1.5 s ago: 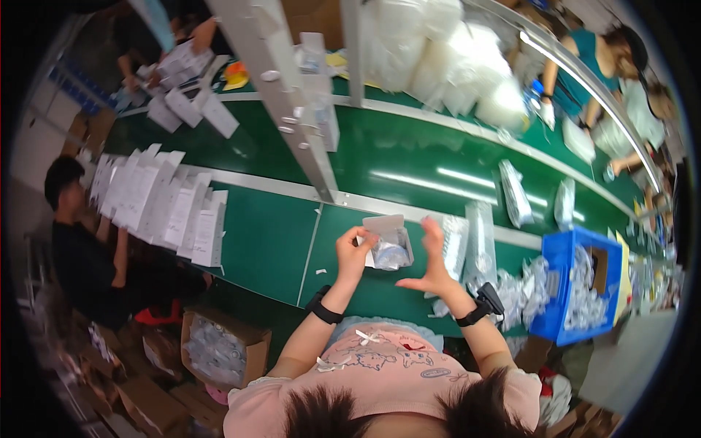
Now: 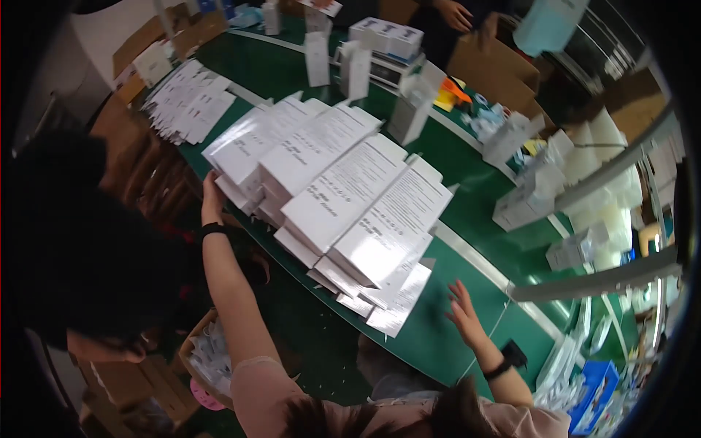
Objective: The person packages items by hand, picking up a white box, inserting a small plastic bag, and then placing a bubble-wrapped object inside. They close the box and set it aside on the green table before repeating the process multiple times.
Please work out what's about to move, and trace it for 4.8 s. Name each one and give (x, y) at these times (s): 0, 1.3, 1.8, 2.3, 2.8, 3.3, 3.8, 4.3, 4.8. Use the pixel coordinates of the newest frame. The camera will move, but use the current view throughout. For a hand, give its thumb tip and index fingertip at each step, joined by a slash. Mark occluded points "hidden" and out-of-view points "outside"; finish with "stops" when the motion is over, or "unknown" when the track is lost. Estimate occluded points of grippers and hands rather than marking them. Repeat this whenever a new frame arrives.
white carton: (241, 148) (576, 382) (602, 352) (598, 343) (583, 349) (582, 362) (589, 362) (587, 363) (591, 349)
bubble-wrapped handheld fan: (616, 344) (616, 344) (594, 306) (594, 310) (600, 365) (584, 365) hidden hidden hidden
small plastic accessory bag: hidden hidden hidden hidden hidden (583, 386) (618, 377) (599, 371) (592, 351)
left hand: (211, 168)/(223, 164) (431, 430)/(423, 427) (546, 364)/(557, 328) (546, 355)/(555, 332) (539, 353)/(545, 336) (534, 367)/(545, 342) (548, 351)/(547, 348) (549, 348)/(547, 342) (453, 337)/(482, 307)
right hand: (453, 305)/(459, 281) (519, 386)/(538, 362) (568, 320)/(581, 301) (594, 310)/(604, 300) (560, 361)/(577, 349) (568, 380)/(568, 379) (573, 371)/(581, 367) (548, 373)/(554, 367) (546, 357)/(565, 327)

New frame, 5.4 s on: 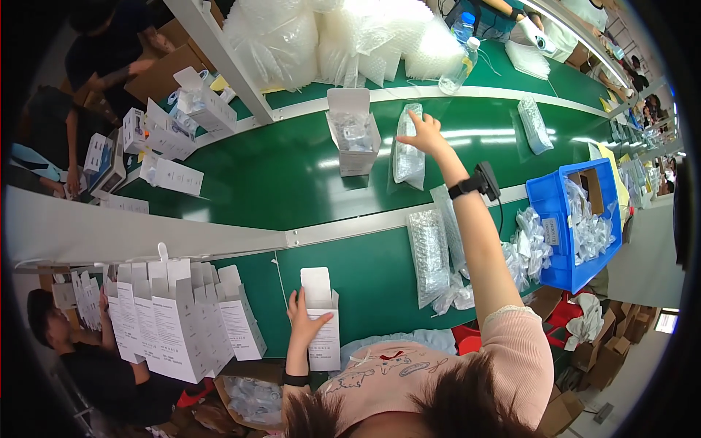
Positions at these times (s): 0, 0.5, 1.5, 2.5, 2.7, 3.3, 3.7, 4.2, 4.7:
white carton: (321, 323) (381, 250) (359, 271) (355, 265) (365, 271) (372, 108) (280, 115) stops
white carton: (240, 320) (240, 320) (240, 320) (240, 320) (240, 320) (321, 310) (320, 307) (363, 278) (357, 276)
bubble-wrapped handheld fan: (410, 148) (439, 209) (396, 301) hidden hidden hidden hidden hidden hidden
bubble-wrapped handheld fan: (428, 257) (428, 257) (428, 257) (428, 257) (428, 257) (428, 257) (428, 257) (428, 269) (434, 309)
small plastic accessory bag: hidden hidden (495, 231) (360, 265) (368, 274) (374, 104) (357, 102) hidden hidden
left hand: (327, 315)/(299, 287) (388, 272)/(363, 243) (370, 294)/(333, 277) (336, 271)/(325, 262) (263, 304)/(238, 292) (337, 321)/(311, 292) (329, 303)/(299, 271) (374, 289)/(343, 261) (375, 279)/(339, 272)
right hand: (397, 149)/(403, 107) (444, 189)/(448, 150) (499, 233)/(501, 230) (387, 295)/(378, 278) (385, 291)/(381, 251) (374, 132)/(389, 95) (410, 236)/(422, 206) (419, 236)/(427, 201) (384, 252)/(412, 216)

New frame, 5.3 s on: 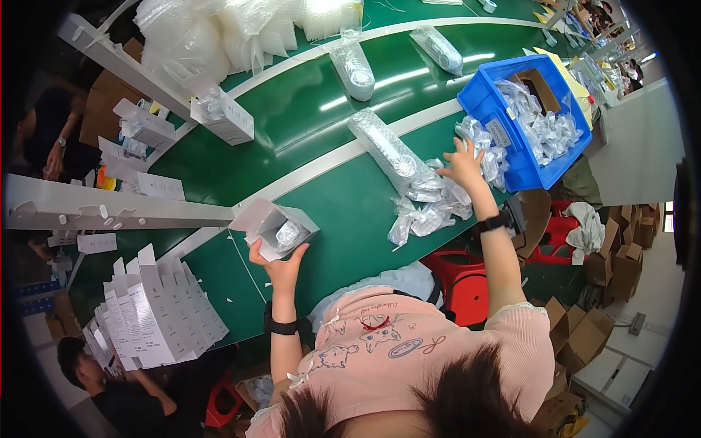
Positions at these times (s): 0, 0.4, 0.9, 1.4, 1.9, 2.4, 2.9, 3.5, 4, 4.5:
white carton: (279, 228) (274, 231) (263, 232) (256, 236) (251, 241) (258, 224) (195, 106) (190, 126) stops
white carton: hidden hidden (155, 318) (155, 318) (155, 318) (150, 301) (307, 247) (289, 226) (293, 210) (294, 213)
bubble-wrapped handheld fan: (353, 68) (353, 68) (353, 68) (353, 68) (353, 68) (353, 68) (353, 68) (301, 117) (312, 157) (294, 178)
small plastic accessory bag: (469, 140) (440, 137) (267, 233) (275, 259) (270, 245) (263, 236) (188, 111) (177, 129) stops
left hand: (304, 244)/(258, 238) (291, 246)/(260, 234) (272, 229)/(263, 232) (270, 228)/(263, 233) (268, 235)/(260, 236) (183, 330)/(144, 315) (324, 285)/(292, 250) (304, 242)/(268, 205) (313, 222)/(274, 215) (330, 220)/(292, 219)
right hand: (446, 174)/(445, 155) (447, 133)/(448, 135) (275, 221)/(279, 210) (304, 263)/(286, 249) (308, 247)/(297, 241) (303, 240)/(283, 187) (227, 123)/(227, 79) (279, 107)/(284, 79) (302, 155)/(326, 116) (301, 215)/(294, 188)

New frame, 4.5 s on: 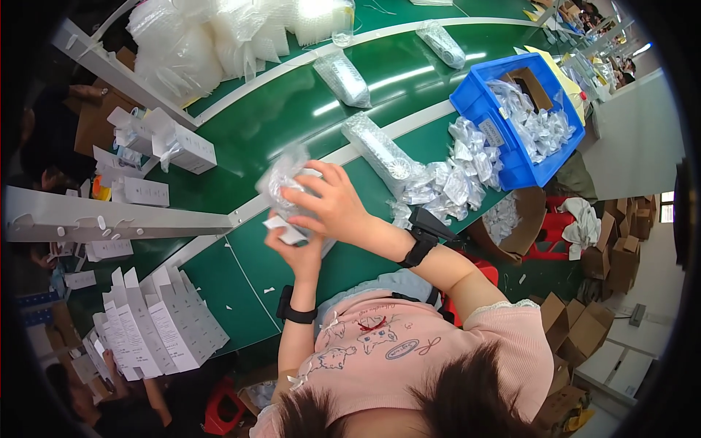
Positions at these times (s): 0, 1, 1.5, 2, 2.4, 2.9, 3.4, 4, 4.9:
white carton: (290, 219) (290, 211) (284, 208) (294, 210) (255, 158) (184, 118) (163, 151) stops
white carton: (184, 323) (184, 323) (184, 323) (184, 323) (194, 333) (277, 333) (258, 247) (257, 241) (269, 240)
bubble-wrapped handheld fan: (289, 184) (289, 219) hidden hidden hidden hidden hidden hidden hidden
bubble-wrapped handheld fan: (343, 78) (343, 78) (343, 78) (343, 78) (343, 78) (343, 78) (254, 137) (301, 192) (217, 230)
small plastic accessory bag: hidden (435, 134) (288, 214) (301, 216) (266, 157) (207, 115) (194, 124) hidden hidden
left hand: (326, 225)/(288, 226) (286, 223)/(278, 224) (281, 215)/(275, 217) (209, 281)/(174, 276) (224, 335)/(202, 308) (273, 314)/(252, 297) (247, 241)/(243, 229) (281, 243)/(244, 224) (293, 237)/(263, 244)
right hand: (298, 221)/(290, 195) (452, 134)/(448, 124) (318, 229)/(304, 227) (328, 232)/(304, 188) (281, 188)/(271, 142) (230, 136)/(225, 97) (279, 133)/(284, 105) (323, 184)/(329, 150) (266, 230)/(262, 185)

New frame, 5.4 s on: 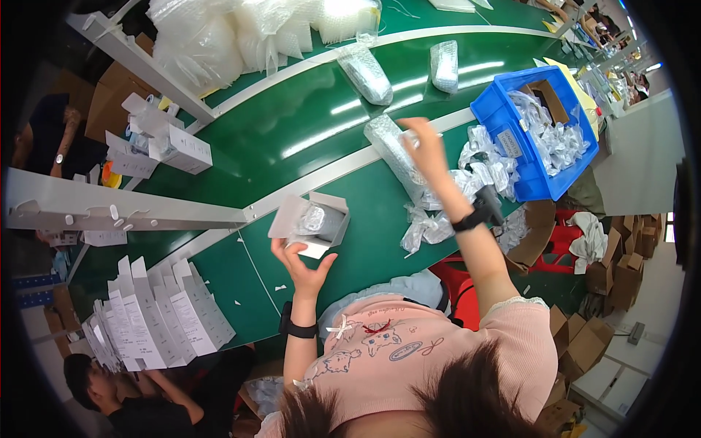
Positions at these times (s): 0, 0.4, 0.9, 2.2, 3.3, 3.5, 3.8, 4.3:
white carton: (312, 222) (309, 218) (301, 222) (240, 91) (205, 126) stops
white carton: (199, 312) (199, 312) (199, 312) (283, 292) (302, 220) (313, 208) (304, 186) (303, 213)
bubble-wrapped handheld fan: (366, 74) (366, 74) (366, 74) (366, 74) (302, 169) (336, 163) (319, 195) (306, 219)
small plastic accessory bag: hidden (435, 137) (301, 223) (224, 87) (208, 112) hidden hidden hidden
left hand: (324, 248)/(299, 247) (318, 233)/(303, 229) (303, 225)/(298, 225) (296, 300)/(283, 273) (322, 233)/(289, 212) (337, 222)/(301, 210) (334, 211)/(293, 211) (315, 234)/(289, 223)
right hand: (402, 148)/(400, 131) (438, 147)/(440, 124) (339, 226)/(324, 224) (255, 119)/(260, 90) (339, 139)/(343, 116) (351, 148)/(371, 123) (354, 186)/(350, 160) (462, 155)/(470, 145)

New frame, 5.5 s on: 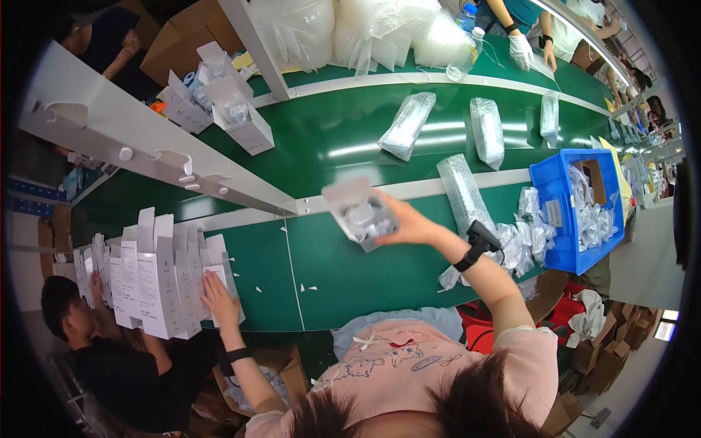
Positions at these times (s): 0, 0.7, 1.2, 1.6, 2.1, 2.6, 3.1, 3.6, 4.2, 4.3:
white carton: (361, 214) (319, 86) stops
white carton: (219, 279) (317, 300) (362, 280) (384, 224) (396, 231) (390, 214) (389, 238) stops
bubble-wrapped handheld fan: (406, 125) (406, 125) (388, 129) (482, 211) (499, 227) (445, 226) (415, 245) (409, 240) (405, 247) (405, 247)
small plastic accessory bag: (364, 216) (321, 72) (321, 72) hidden hidden hidden hidden hidden hidden hidden
small plastic accessory bag: hidden hidden hidden hidden hidden (546, 207) (525, 199) (515, 204) (437, 227) (430, 228)
left hand: (233, 295)/(210, 273) (326, 296)/(296, 269) (371, 296)/(350, 256) (401, 248)/(370, 223) (418, 247)/(390, 234) (414, 243)/(377, 230) (392, 254)/(379, 240) (378, 242)/(371, 242) (380, 247)/(373, 245) (381, 247)/(374, 245)
right hand: (378, 243)/(371, 185) (362, 108)/(376, 71) (394, 118)/(406, 106) (465, 172)/(472, 159) (430, 223)/(433, 202) (420, 248)/(415, 236) (528, 198)/(530, 192) (510, 198)/(508, 193) (431, 238)/(423, 234) (423, 252)/(414, 251)

